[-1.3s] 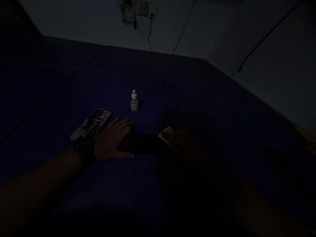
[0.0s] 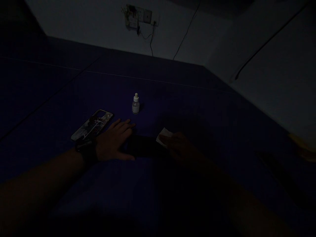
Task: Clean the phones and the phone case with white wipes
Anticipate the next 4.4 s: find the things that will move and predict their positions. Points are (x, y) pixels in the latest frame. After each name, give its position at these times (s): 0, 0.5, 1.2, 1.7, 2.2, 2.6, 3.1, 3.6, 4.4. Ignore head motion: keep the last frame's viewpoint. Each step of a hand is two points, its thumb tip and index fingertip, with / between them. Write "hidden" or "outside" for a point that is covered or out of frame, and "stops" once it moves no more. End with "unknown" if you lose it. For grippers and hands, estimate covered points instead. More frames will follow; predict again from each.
white wipe: (164, 137) (163, 138) (160, 146) (160, 145) (159, 144) (159, 150) (158, 149) (157, 142) (159, 151)
right hand: (171, 151)/(158, 141) (170, 152)/(156, 141) (169, 156)/(153, 149) (169, 155)/(154, 148) (168, 152)/(154, 147) (169, 157)/(153, 154) (167, 158)/(152, 153) (165, 155)/(152, 148) (168, 165)/(153, 155)

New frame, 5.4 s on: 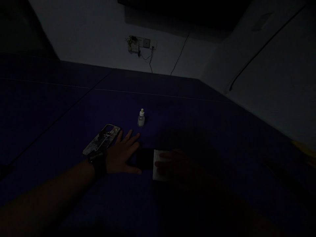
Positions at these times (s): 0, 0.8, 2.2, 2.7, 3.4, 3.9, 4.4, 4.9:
white wipe: (161, 165) (162, 154) (159, 159) (159, 161) (155, 164) stops
right hand: (167, 176)/(155, 167) (164, 175)/(153, 156) (164, 171)/(151, 164) (163, 179)/(153, 165) (161, 188)/(148, 168) (160, 183)/(148, 165) (159, 180)/(148, 166) (162, 172)/(154, 167)

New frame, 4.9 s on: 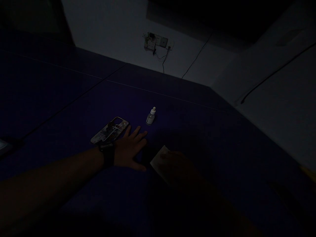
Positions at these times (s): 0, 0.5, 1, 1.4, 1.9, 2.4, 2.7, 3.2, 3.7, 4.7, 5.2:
white wipe: (161, 163) (161, 161) (160, 153) (158, 150) (153, 154) (152, 158) (155, 153) (154, 148) (155, 150) (156, 159) (156, 158)
right hand: (167, 173)/(159, 167) (158, 159)/(164, 140) (155, 152)/(164, 133) (153, 149)/(165, 131) (149, 151)/(161, 131) (145, 156)/(157, 133) (147, 151)/(161, 131) (148, 147)/(162, 130) (150, 145)/(164, 129) (149, 154)/(163, 135) (150, 155)/(162, 134)

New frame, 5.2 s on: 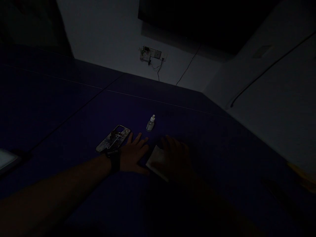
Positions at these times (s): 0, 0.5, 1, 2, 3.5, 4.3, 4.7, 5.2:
white wipe: (158, 163) (159, 158) (166, 152) (172, 158) (174, 161) (177, 161) (152, 162) (174, 161)
right hand: (152, 160)/(162, 140) (154, 156)/(164, 137) (162, 150)/(172, 134) (170, 151)/(178, 139) (177, 152)/(181, 142) (180, 153)/(184, 143) (155, 152)/(158, 140) (178, 151)/(176, 148)

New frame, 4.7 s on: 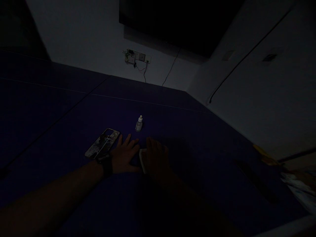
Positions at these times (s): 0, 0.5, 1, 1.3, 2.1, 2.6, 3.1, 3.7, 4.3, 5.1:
white wipe: (144, 160) (163, 157) (164, 157) (165, 156) (192, 157) (187, 162) (187, 168) (184, 162) (188, 163) (188, 177)
black smartphone: (148, 159) (148, 159) (148, 159) (155, 157) (161, 159) (170, 179) (165, 178) stops
left hand: (142, 174)/(141, 150) (142, 174)/(141, 150) (142, 176)/(143, 150) (157, 175)/(157, 150) (163, 172)/(165, 149) (176, 191)/(177, 159) (170, 191)/(168, 157) (172, 192)/(170, 158) (173, 194)/(170, 158) (176, 196)/(171, 160)
right hand: (145, 151)/(147, 139) (166, 146)/(164, 145) (165, 173)/(161, 158) (163, 157)/(164, 144) (192, 145)/(182, 145) (177, 156)/(176, 153) (177, 168)/(173, 158) (175, 155)/(172, 153) (179, 151)/(177, 148) (187, 181)/(183, 173)

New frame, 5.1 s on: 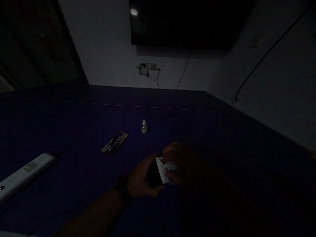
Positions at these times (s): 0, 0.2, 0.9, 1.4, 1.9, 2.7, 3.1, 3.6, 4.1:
white wipe: (166, 170) (167, 171) (174, 174) (169, 168) (173, 169) (172, 165) (173, 167) (172, 168) (173, 173)
left hand: (163, 190)/(163, 158) (163, 190)/(163, 157) (162, 188)/(161, 157) (162, 191)/(164, 158) (162, 192)/(166, 159) (167, 193)/(165, 160) (166, 195)/(166, 161) (166, 196)/(166, 162) (166, 198)/(166, 162)
right hand: (166, 174)/(163, 167) (166, 167)/(163, 167) (158, 160)/(169, 165) (159, 153)/(166, 157) (161, 160)/(171, 157) (159, 159)/(171, 156) (158, 160)/(170, 157) (158, 161)/(172, 158) (158, 167)/(172, 161)

